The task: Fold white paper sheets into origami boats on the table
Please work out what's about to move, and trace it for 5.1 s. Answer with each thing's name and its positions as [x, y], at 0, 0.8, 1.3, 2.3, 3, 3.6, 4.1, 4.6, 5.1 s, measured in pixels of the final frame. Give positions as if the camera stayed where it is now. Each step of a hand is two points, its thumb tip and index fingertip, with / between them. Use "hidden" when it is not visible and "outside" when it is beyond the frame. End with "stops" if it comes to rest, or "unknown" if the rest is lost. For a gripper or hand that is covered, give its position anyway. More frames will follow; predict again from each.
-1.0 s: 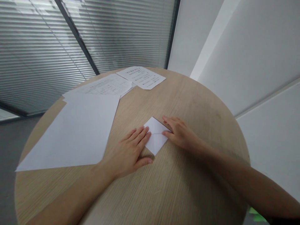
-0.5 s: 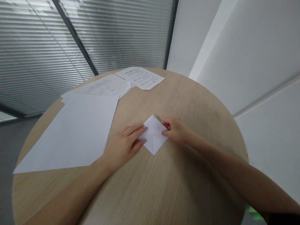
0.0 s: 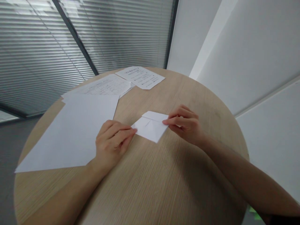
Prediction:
folded white origami paper: [151, 126] [152, 131] [151, 132] [153, 139] [154, 139] [156, 139] [154, 140] [153, 140] [150, 139]
left hand: [134, 131]/[137, 132] [140, 132]/[138, 132] [140, 131]/[137, 132] [135, 137]/[137, 139] [146, 145]/[150, 132] [156, 160]/[154, 132] [154, 167]/[159, 137] [154, 172]/[152, 140] [156, 173]/[150, 138]
right hand: [167, 123]/[163, 127] [164, 127]/[161, 124] [164, 129]/[163, 129] [168, 132]/[166, 135] [167, 135]/[166, 136] [168, 134]/[167, 136] [167, 136]/[161, 133] [159, 142]/[157, 135] [153, 147]/[149, 134]

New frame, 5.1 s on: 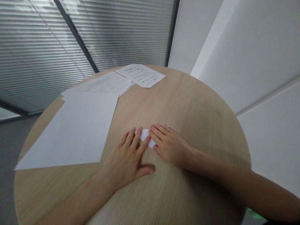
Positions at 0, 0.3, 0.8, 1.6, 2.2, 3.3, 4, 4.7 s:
folded white origami paper: [149, 138] [150, 136] [153, 135] [154, 135] [153, 129] [151, 132] [150, 137] [152, 137]
left hand: [155, 172]/[149, 137] [153, 164]/[147, 133] [151, 148]/[145, 133] [148, 142]/[148, 128] [153, 140]/[148, 134] [147, 135]/[146, 124] [139, 135]/[145, 130] [144, 138]/[148, 127]
right hand: [152, 146]/[148, 133] [153, 145]/[155, 129] [164, 138]/[166, 133] [158, 140]/[155, 130] [149, 143]/[145, 130] [151, 136]/[145, 126] [159, 131]/[149, 128] [160, 136]/[152, 129]

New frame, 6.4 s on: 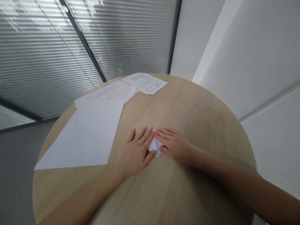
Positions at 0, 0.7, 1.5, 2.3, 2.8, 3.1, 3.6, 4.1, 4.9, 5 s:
left hand: [157, 152]/[155, 133] [158, 155]/[154, 132] [151, 150]/[153, 149] [149, 141]/[146, 143] [147, 139]/[143, 142] [148, 137]/[143, 141] [146, 138]/[145, 136] [148, 141]/[144, 144] [145, 142]/[142, 146] [145, 141]/[141, 145]
right hand: [160, 146]/[153, 136] [159, 152]/[156, 143] [160, 153]/[159, 147] [162, 142]/[164, 143] [164, 137]/[166, 140] [164, 138]/[168, 141] [163, 137]/[168, 141] [165, 141]/[168, 143] [163, 144]/[170, 146] [163, 142]/[170, 145]

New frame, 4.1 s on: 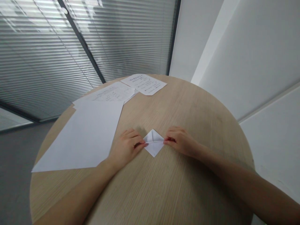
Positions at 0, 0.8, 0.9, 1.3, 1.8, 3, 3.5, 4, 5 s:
left hand: [147, 143]/[144, 146] [144, 143]/[141, 147] [144, 142]/[140, 147] [145, 138]/[140, 143] [146, 140]/[149, 137] [147, 141]/[147, 130] [147, 138]/[149, 138] [147, 145]/[151, 144] [153, 148]/[147, 149]
right hand: [164, 142]/[167, 144] [163, 145]/[169, 147] [162, 143]/[169, 146] [161, 138]/[165, 144] [161, 138]/[163, 141] [161, 141]/[159, 137] [160, 139]/[156, 134] [162, 139]/[163, 145] [160, 145]/[159, 144]

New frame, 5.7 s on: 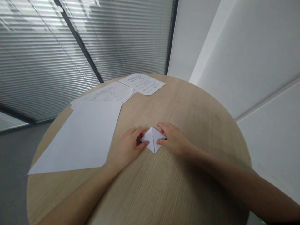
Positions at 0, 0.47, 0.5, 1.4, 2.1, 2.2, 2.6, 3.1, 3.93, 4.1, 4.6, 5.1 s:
folded white origami paper: [153, 139] [153, 139] [153, 139] [153, 145] [154, 146] [155, 145] [154, 147] [153, 151] [155, 152] [155, 152] [153, 148] [153, 142]
left hand: [146, 141]/[147, 132] [146, 139]/[144, 140] [145, 139]/[144, 140] [140, 141]/[140, 144] [143, 144]/[142, 146] [143, 144]/[142, 147] [143, 145]/[142, 149] [142, 149]/[142, 152] [150, 160]/[152, 161] [153, 164]/[152, 163] [154, 158]/[153, 157] [146, 139]/[149, 140]
right hand: [157, 141]/[155, 128] [158, 142]/[158, 137] [158, 141]/[158, 137] [162, 138]/[164, 143] [162, 140]/[162, 142] [161, 140]/[160, 142] [160, 142]/[158, 143] [162, 148]/[162, 151] [164, 156]/[160, 153] [163, 157]/[158, 151] [164, 150]/[162, 152] [159, 137]/[156, 138]

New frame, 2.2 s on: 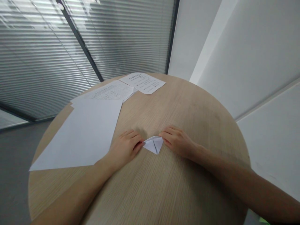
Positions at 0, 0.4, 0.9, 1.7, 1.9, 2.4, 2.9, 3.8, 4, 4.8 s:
folded white origami paper: [154, 144] [154, 146] [152, 149] [154, 150] [155, 150] [153, 146] [153, 141] [154, 136] [151, 133] [147, 136]
left hand: [143, 142]/[142, 145] [143, 143]/[142, 147] [141, 147]/[142, 150] [149, 158]/[151, 159] [153, 162]/[151, 161] [154, 156]/[153, 155] [146, 137]/[149, 138] [151, 138]/[149, 147] [147, 135]/[144, 145] [145, 132]/[145, 138]
right hand: [161, 139]/[160, 140] [160, 141]/[157, 141] [161, 146]/[162, 150] [163, 154]/[159, 151] [163, 156]/[157, 149] [163, 148]/[162, 150] [158, 136]/[156, 136] [154, 136]/[156, 139] [152, 139]/[156, 144] [152, 147]/[158, 150]

